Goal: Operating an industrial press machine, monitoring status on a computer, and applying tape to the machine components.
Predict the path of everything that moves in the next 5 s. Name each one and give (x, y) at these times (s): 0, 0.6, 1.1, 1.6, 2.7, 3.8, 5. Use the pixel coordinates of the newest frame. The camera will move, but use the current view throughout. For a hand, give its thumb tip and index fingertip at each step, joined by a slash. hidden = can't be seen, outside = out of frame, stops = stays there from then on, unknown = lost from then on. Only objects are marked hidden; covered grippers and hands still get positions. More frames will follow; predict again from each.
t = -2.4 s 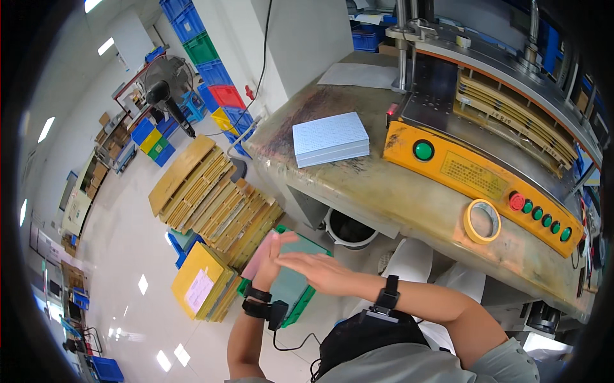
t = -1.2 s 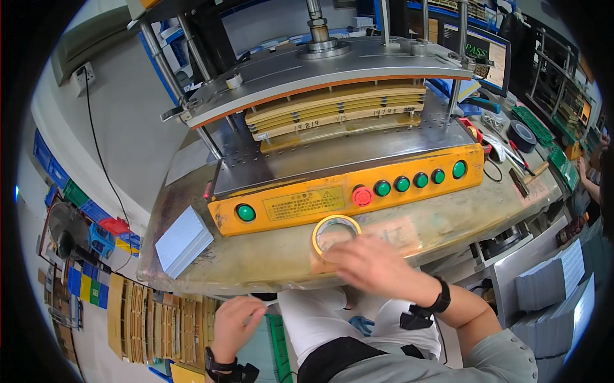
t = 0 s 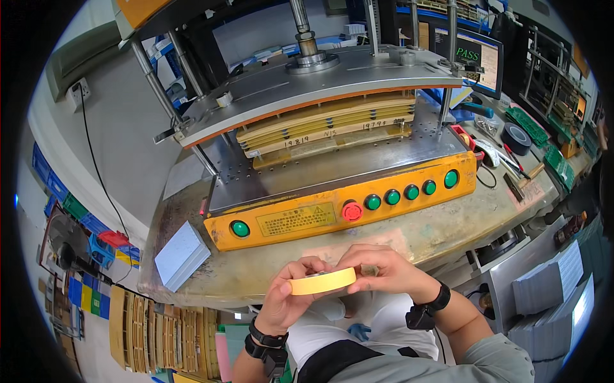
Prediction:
yellow masking tape roll: (322, 281) (329, 287) (328, 288) (325, 288) (331, 264) (231, 186) (209, 182)
long yellow tape strip: hidden hidden hidden hidden hidden (329, 156) (330, 178)
left hand: (291, 284)/(306, 284) (325, 307)/(330, 290) (326, 305)/(328, 288) (304, 292)/(312, 293) (310, 295)/(342, 283) (237, 187)/(228, 184) (213, 182)/(213, 185)
right hand: (348, 292)/(337, 271) (353, 292)/(341, 273) (353, 287)/(350, 280) (370, 256)/(366, 246) (329, 232)/(325, 223) (418, 134)/(420, 134) (426, 147)/(428, 146)

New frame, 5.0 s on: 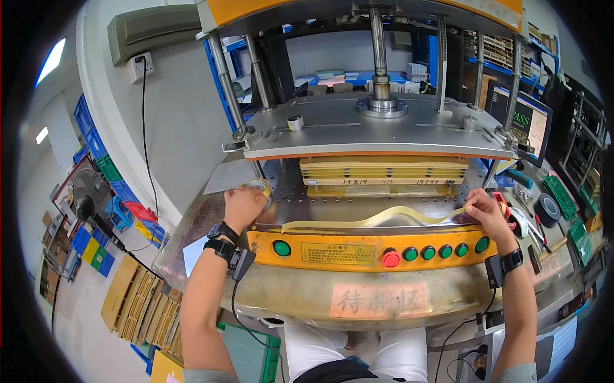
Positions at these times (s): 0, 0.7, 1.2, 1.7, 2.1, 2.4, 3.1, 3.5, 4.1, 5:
long yellow tape strip: (374, 220) (377, 215) (377, 199) (377, 196) (378, 196) stops
left hand: (260, 195)/(259, 198) (280, 222)/(277, 222) (287, 202)/(282, 196) (295, 195)/(287, 189) (296, 195)/(289, 189) (296, 195)/(288, 189) (295, 195)/(287, 187) (294, 196)/(286, 188) (299, 195)/(291, 186) (297, 196)/(288, 195)
right hand: (467, 210)/(468, 209) (463, 200)/(463, 201) (458, 195)/(459, 194) stops

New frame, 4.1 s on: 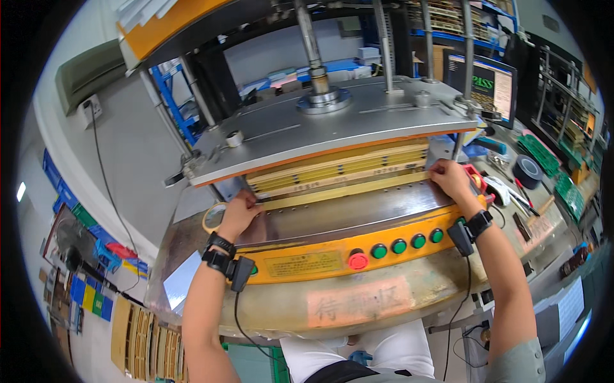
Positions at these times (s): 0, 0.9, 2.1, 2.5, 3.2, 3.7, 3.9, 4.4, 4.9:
left hand: (260, 208)/(251, 201) (256, 211)/(247, 211) (435, 206)/(421, 183) (434, 201)/(421, 180) (289, 220)/(282, 208) (314, 227)/(308, 208) (300, 223)/(293, 209) (301, 222)/(293, 211) (352, 223)/(340, 194)
right hand: (431, 174)/(432, 171) (431, 177)/(430, 173) (428, 172)/(426, 173) (438, 163)/(444, 149) (439, 166)/(435, 162) (346, 221)/(343, 206) (347, 216)/(347, 200) (371, 212)/(374, 195) (361, 218)/(365, 189)

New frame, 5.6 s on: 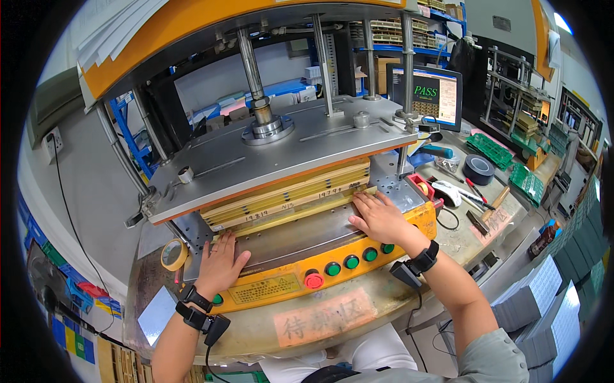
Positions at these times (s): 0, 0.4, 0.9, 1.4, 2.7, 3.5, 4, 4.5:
yellow masking tape roll: (175, 255) (175, 255) (175, 255) (175, 250) (286, 241) (299, 242) (282, 246) (286, 236)
left hand: (247, 254)/(230, 235) (241, 253)/(224, 235) (235, 254)/(215, 237) (198, 254)/(190, 240) (304, 271)/(302, 258) (316, 271)/(316, 257) (297, 278)/(299, 259) (306, 269)/(311, 252)
right hand: (352, 219)/(356, 196) (358, 211)/(368, 191) (369, 206)/(374, 190) (361, 213)/(365, 196) (311, 247)/(294, 252) (330, 254)/(316, 259) (321, 261)/(305, 262) (324, 254)/(316, 255)

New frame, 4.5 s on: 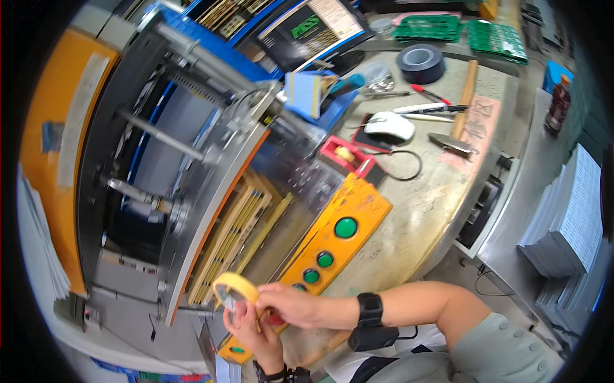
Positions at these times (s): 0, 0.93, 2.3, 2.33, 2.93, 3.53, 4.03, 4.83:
yellow masking tape roll: (236, 293) (256, 303) (236, 300) (237, 300) (238, 301) (220, 309) (225, 313) (225, 313)
short yellow tape strip: hidden hidden (283, 269) (283, 269) (275, 284) (292, 338) (258, 299) (259, 317)
left hand: (261, 315)/(251, 303) (282, 316)/(276, 310) (252, 312)/(243, 310) (252, 312)/(244, 309) (240, 311)/(244, 300) (221, 314)/(220, 311) (269, 307)/(270, 296) (252, 307)/(259, 295)
right hand: (258, 303)/(252, 308) (277, 302)/(271, 294) (315, 234)/(317, 229) (316, 234)/(319, 230) (306, 264)/(309, 255) (275, 281)/(268, 279) (252, 286)/(243, 282) (270, 280)/(239, 290)

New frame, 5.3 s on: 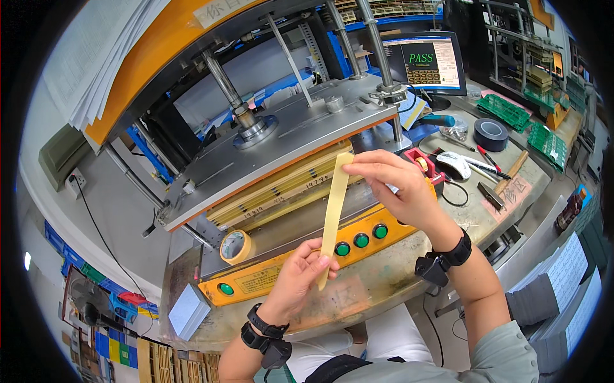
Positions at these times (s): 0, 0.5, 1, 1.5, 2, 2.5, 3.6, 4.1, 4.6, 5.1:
short yellow tape strip: (333, 218) (344, 206) (369, 179) (363, 169) (346, 169) (348, 164) (349, 165) (345, 165) (345, 167) (344, 160)
left hand: (327, 257)/(330, 242) (318, 272)/(326, 252) (362, 219)/(361, 214) (371, 199)/(369, 197) (357, 192)/(355, 190) (353, 186)/(352, 183) (353, 182)/(353, 181) (353, 182)/(351, 182) (354, 184)/(351, 183) (319, 252)/(318, 244)
right hand: (374, 182)/(350, 169) (382, 166)/(365, 157) (381, 152)/(367, 152) (356, 141)/(344, 142) (335, 144)/(331, 138) (343, 140)/(338, 136) (342, 140)/(337, 135) (342, 146)/(337, 134) (331, 149)/(326, 146) (360, 170)/(344, 174)

